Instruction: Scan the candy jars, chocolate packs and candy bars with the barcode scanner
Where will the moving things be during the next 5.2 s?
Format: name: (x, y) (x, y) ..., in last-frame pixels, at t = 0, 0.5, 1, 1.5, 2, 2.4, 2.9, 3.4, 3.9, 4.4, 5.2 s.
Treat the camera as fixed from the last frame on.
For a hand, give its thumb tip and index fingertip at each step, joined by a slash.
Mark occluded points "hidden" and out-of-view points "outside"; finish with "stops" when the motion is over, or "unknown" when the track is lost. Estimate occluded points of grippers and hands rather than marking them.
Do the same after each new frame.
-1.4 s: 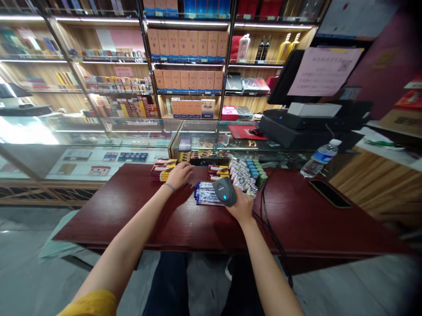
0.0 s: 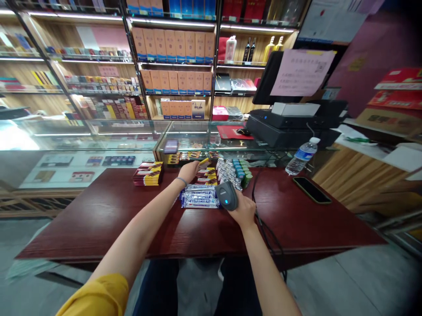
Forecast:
gray barcode scanner: (227, 196) (225, 195) (195, 200) (195, 205) (200, 203) (201, 203) (202, 203) (202, 203) (204, 202) (218, 198) (230, 203)
yellow and maroon chocolate pack: (200, 163) (168, 169) (166, 171) (167, 171) (162, 166) (146, 157) (153, 165) stops
left hand: (198, 166)/(199, 167) (168, 173)/(167, 173) (168, 177)/(165, 175) (168, 177)/(165, 175) (159, 172)/(159, 171) (140, 160)/(142, 157) (149, 164)/(151, 164) (150, 167)/(154, 166) (145, 165)/(150, 161) (173, 174)/(175, 164) (203, 182)/(207, 181)
right hand: (230, 199)/(232, 190) (226, 199)/(229, 190) (198, 203)/(200, 192) (196, 206)/(198, 197) (204, 205)/(204, 196) (206, 204)/(205, 195) (205, 204)/(205, 195) (205, 203)/(206, 194) (206, 203)/(207, 193) (220, 201)/(222, 190) (229, 204)/(234, 195)

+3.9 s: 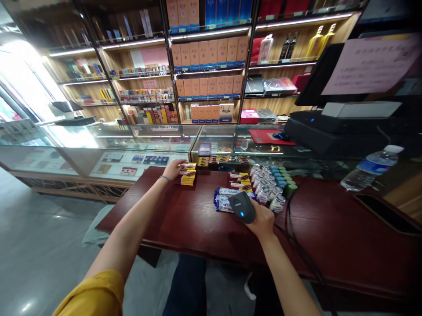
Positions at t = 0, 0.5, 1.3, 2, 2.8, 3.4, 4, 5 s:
gray barcode scanner: (242, 207) (257, 205) (273, 213) (271, 212) (267, 209) (232, 199) (221, 203) (237, 199)
yellow and maroon chocolate pack: (241, 180) (241, 180) (241, 181) (240, 180) (201, 169) (192, 172) (189, 172) (179, 155)
left hand: (183, 165)/(187, 161) (210, 175)/(212, 167) (237, 187)/(240, 186) (237, 186)/(239, 186) (203, 174)/(200, 174) (195, 178)/(191, 179) (193, 178)/(189, 179) (175, 160)/(175, 158)
right hand: (245, 209)/(246, 199) (260, 210)/(263, 198) (272, 214)/(278, 205) (273, 213)/(278, 206) (269, 214)/(273, 204) (236, 207)/(238, 195) (225, 210)/(225, 198) (241, 203)/(242, 194)

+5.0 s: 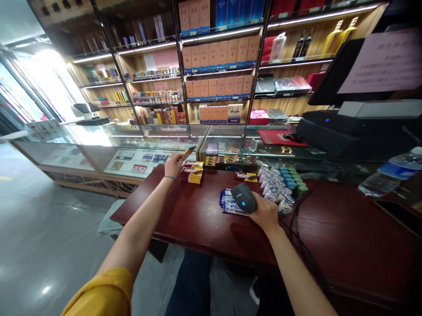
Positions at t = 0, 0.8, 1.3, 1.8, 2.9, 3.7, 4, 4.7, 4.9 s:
gray barcode scanner: (244, 197) (247, 200) (257, 199) (285, 206) (284, 207) (244, 198) (237, 204) (240, 205) (244, 206)
yellow and maroon chocolate pack: (187, 154) (195, 163) stops
yellow and maroon chocolate pack: (246, 176) (246, 176) (246, 176) (246, 176) (245, 173) (211, 170) (209, 170) (209, 169) (206, 165)
left hand: (183, 158)/(184, 157) (191, 167)/(195, 165) (196, 164)/(199, 162) (239, 180)/(243, 171) (242, 174)/(241, 176) (213, 176)/(211, 177) (212, 176)/(210, 176) (211, 175)/(208, 176) (205, 171)/(203, 170)
right hand: (248, 202)/(249, 193) (250, 204)/(251, 195) (263, 204)/(263, 195) (289, 212)/(292, 202) (288, 212)/(290, 203) (248, 203)/(249, 194) (241, 208)/(242, 198) (245, 209)/(245, 201) (248, 209)/(250, 201)

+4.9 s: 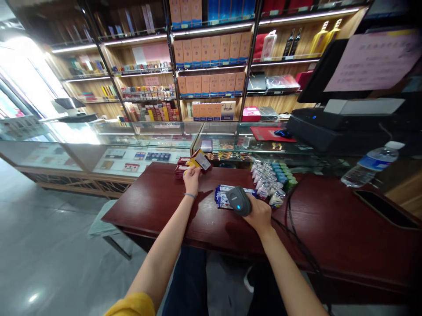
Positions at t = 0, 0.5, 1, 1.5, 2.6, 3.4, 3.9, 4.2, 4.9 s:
gray barcode scanner: (239, 201) (241, 199) (243, 199) (244, 197) (285, 218) (235, 209) (231, 211) (235, 210) (245, 207)
yellow and maroon chocolate pack: (201, 162) (189, 161) stops
blue and white candy bar: hidden hidden hidden hidden (238, 198) (206, 177) (207, 177) (208, 177) (186, 184)
left hand: (200, 168)/(198, 167) (183, 163)/(184, 162) (184, 173)/(189, 170) (188, 176)/(192, 170) (227, 199)/(231, 197) (204, 190)/(203, 181) (203, 190)/(203, 181) (199, 186)/(200, 183) (174, 186)/(179, 186)
right hand: (243, 203)/(244, 195) (244, 201)/(247, 194) (244, 202)/(248, 193) (247, 202)/(250, 193) (287, 224)/(293, 215) (240, 218)/(240, 204) (235, 220)/(234, 208) (240, 219)/(239, 206) (247, 215)/(249, 205)

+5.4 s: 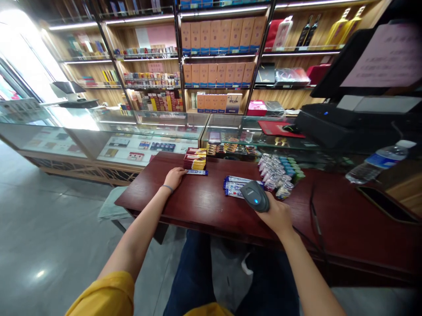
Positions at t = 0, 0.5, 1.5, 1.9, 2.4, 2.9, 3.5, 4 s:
gray barcode scanner: (255, 196) (269, 196) (288, 208) (286, 203) (261, 191) (253, 194) (253, 193) (258, 194)
blue and white candy bar: hidden hidden (247, 197) (247, 192) (217, 168) (225, 171) (224, 171) (206, 170)
left hand: (182, 174)/(189, 172) (197, 175)/(200, 171) (239, 198)/(242, 196) (238, 194)/(242, 189) (217, 175)/(216, 170) (225, 179)/(223, 173) (223, 178)/(222, 174) (202, 176)/(201, 169)
right hand: (257, 203)/(260, 195) (269, 204)/(274, 195) (290, 216)/(295, 208) (287, 211)/(293, 204) (260, 198)/(267, 189) (255, 202)/(258, 189) (255, 202)/(259, 190) (259, 202)/(264, 191)

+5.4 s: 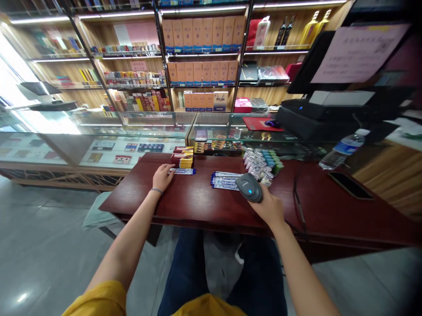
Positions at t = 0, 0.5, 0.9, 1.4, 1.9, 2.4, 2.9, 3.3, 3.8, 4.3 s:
gray barcode scanner: (250, 188) (265, 189) (273, 192) (267, 191) (241, 191) (237, 193) (237, 192) (240, 189) stops
blue and white candy bar: hidden (231, 175) (232, 175) (223, 164) (207, 168) (208, 167) (205, 166) (184, 170) stops
left hand: (174, 171)/(176, 166) (214, 176)/(217, 170) (227, 178)/(228, 172) (215, 168)/(216, 166) (201, 173)/(203, 172) (200, 173)/(202, 173) (198, 172)/(200, 170) (177, 173)/(178, 170) (171, 176)/(176, 176) (172, 175)/(177, 176)
right hand: (250, 195)/(255, 185) (264, 197)/(271, 187) (273, 199)/(279, 190) (267, 198)/(273, 189) (244, 199)/(247, 187) (241, 200)/(242, 191) (241, 200)/(241, 189) (242, 196)/(246, 187) stops

